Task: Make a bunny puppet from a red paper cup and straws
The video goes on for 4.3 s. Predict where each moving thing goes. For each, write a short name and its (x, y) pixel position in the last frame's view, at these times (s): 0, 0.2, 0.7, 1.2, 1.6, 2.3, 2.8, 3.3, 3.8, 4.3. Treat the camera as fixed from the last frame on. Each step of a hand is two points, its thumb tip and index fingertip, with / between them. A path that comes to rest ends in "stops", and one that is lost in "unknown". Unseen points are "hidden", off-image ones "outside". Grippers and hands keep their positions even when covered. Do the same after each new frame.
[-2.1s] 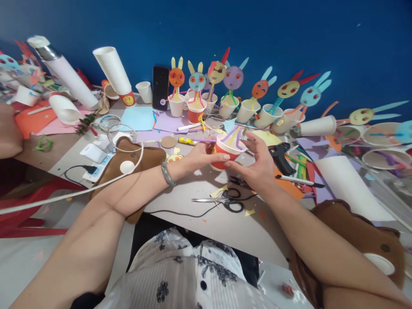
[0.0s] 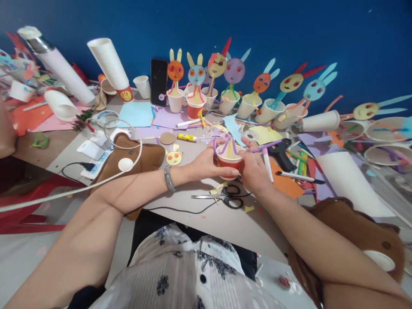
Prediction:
red paper cup with purple and yellow straws: (229, 162) (226, 161) (223, 161) (223, 162) (223, 162) (223, 161) (220, 169) (219, 171) stops
left hand: (242, 171)/(233, 142) (241, 171)/(230, 139) (233, 167)/(226, 144) (234, 172)/(229, 144) (238, 174)/(227, 143) (245, 167)/(233, 156) (236, 170)/(233, 157) (238, 168)/(231, 162) (241, 167)/(231, 163) (237, 166)/(231, 164)
right hand: (238, 149)/(237, 137) (235, 149)/(238, 136) (229, 151)/(226, 147) (221, 161)/(221, 140) (218, 172)/(221, 142) (213, 172)/(230, 135) (210, 176)/(227, 134) (208, 180)/(229, 137) (208, 180)/(216, 149) (208, 179)/(218, 144)

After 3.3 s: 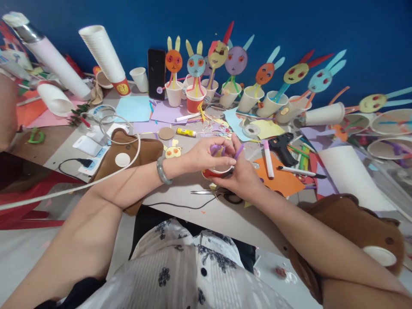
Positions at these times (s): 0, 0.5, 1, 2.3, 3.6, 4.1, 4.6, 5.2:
red paper cup with purple and yellow straws: (219, 167) (217, 166) (217, 166) (206, 151) (210, 153) stops
black-handled scissors: (221, 192) (221, 192) (221, 192) hidden (265, 154) (266, 156) stops
left hand: (239, 163)/(232, 157) (242, 162)/(232, 158) (238, 161)/(231, 159) (231, 136)/(219, 137) (227, 149)/(222, 152) (224, 150)/(222, 153) stops
right hand: (208, 176)/(229, 131) (208, 175)/(216, 144) (208, 175)/(218, 139) unknown

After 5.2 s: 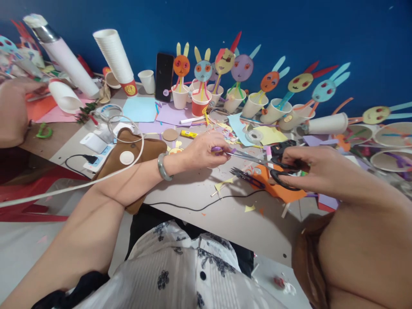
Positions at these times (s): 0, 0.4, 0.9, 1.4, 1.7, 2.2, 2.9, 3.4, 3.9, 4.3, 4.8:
red paper cup with purple and yellow straws: (213, 157) (213, 157) (214, 158) (214, 157) (213, 157) (213, 155) (214, 159) (214, 159) (214, 163) (214, 168) (213, 167)
black-handled scissors: (267, 163) (267, 164) (267, 166) (267, 166) (266, 165) (265, 162) (266, 169) (266, 165) (267, 167) (265, 175) (266, 172)
left hand: (225, 154)/(224, 157) (226, 154)/(225, 157) (224, 154)/(224, 158) (224, 153)/(222, 158) (224, 153)/(222, 156) (225, 152)/(221, 155) (224, 157)/(220, 159) (224, 155)/(221, 158) (229, 162)/(221, 163) (228, 173)/(222, 172) (231, 171)/(224, 169)
right hand: (274, 171)/(296, 171) (276, 172)/(299, 171) (274, 175)/(303, 174) (268, 174)/(294, 177) (266, 175)/(292, 180) (268, 171)/(293, 174) (267, 176)/(288, 179) (269, 174)/(297, 176) (269, 176)/(291, 179) (269, 185)/(275, 190) (271, 181)/(289, 185)

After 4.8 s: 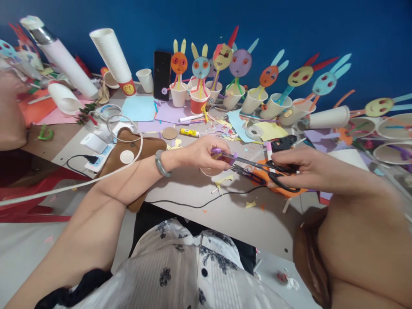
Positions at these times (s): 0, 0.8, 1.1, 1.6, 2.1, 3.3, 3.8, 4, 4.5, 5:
red paper cup with purple and yellow straws: (212, 164) (211, 160) (210, 154) (205, 140) (203, 139) (204, 143) (207, 138) (187, 131) (186, 130) (199, 144)
black-handled scissors: (265, 167) (262, 160) (265, 143) (245, 158) (235, 155) (247, 162) stops
brown bear-shaped cushion: (340, 256) (340, 256) (340, 256) (340, 256) (340, 256) (340, 256) (354, 263) (343, 253) (323, 267) (334, 249)
left hand: (230, 168)/(223, 166) (228, 161)/(222, 160) (227, 148)/(223, 147) (215, 118)/(210, 121) (212, 121)/(208, 122) (217, 127)/(214, 129) (219, 115)/(217, 117) (197, 109)/(193, 109) (191, 103)/(186, 105) (212, 128)/(207, 128)
right hand: (271, 177)/(289, 180) (261, 169)/(287, 169) (256, 154)/(283, 158) (250, 163)/(261, 163) (235, 145)/(232, 146) unknown

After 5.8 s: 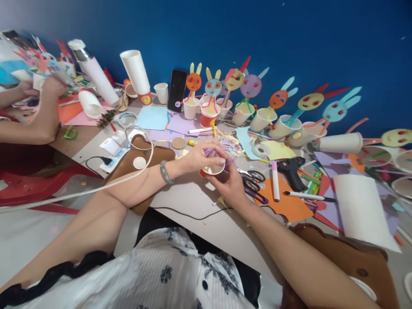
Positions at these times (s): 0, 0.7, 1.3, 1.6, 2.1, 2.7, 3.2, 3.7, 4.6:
red paper cup with purple and yellow straws: (213, 167) (215, 166) (221, 164) (224, 163) (223, 164) (222, 164) (221, 164) (222, 164) (220, 150)
left hand: (227, 162)/(224, 159) (226, 159)/(217, 156) (219, 168)/(227, 144) (217, 160)/(216, 151) (217, 158)/(211, 154) (215, 157)/(214, 152) (219, 158)/(218, 153) (217, 180)/(230, 160) (225, 151)/(227, 147)
right hand: (205, 174)/(217, 151) (210, 173)/(220, 153) (212, 171)/(225, 149) (215, 170)/(227, 152) (215, 174)/(226, 153) (222, 170)/(233, 150) (236, 160)/(231, 154) (237, 161)/(232, 155) (218, 169)/(220, 175)

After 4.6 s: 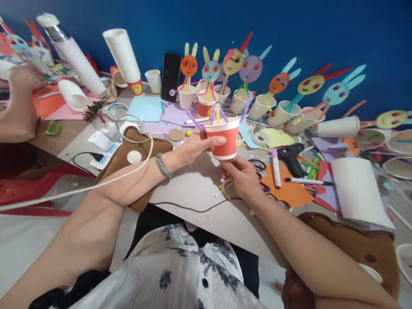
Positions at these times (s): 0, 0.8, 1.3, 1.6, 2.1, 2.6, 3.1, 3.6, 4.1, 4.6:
red paper cup with purple and yellow straws: (223, 139) (224, 136) (234, 146) (232, 145) (238, 160) (238, 158) (239, 156) stops
left hand: (230, 138)/(229, 136) (232, 147)/(228, 130) (231, 166)/(230, 132) (231, 166)/(227, 131) (234, 175)/(240, 144) (233, 172)/(236, 141) (231, 167)/(233, 139) (229, 157)/(235, 138) stops
right hand: (221, 159)/(222, 165) (235, 152)/(239, 159) (237, 163)/(242, 161) (238, 162)/(240, 160) (233, 163)/(229, 158) (237, 160)/(235, 157) (239, 158)/(237, 159) (242, 158)/(237, 157) (245, 155)/(242, 154) (246, 156)/(243, 158)

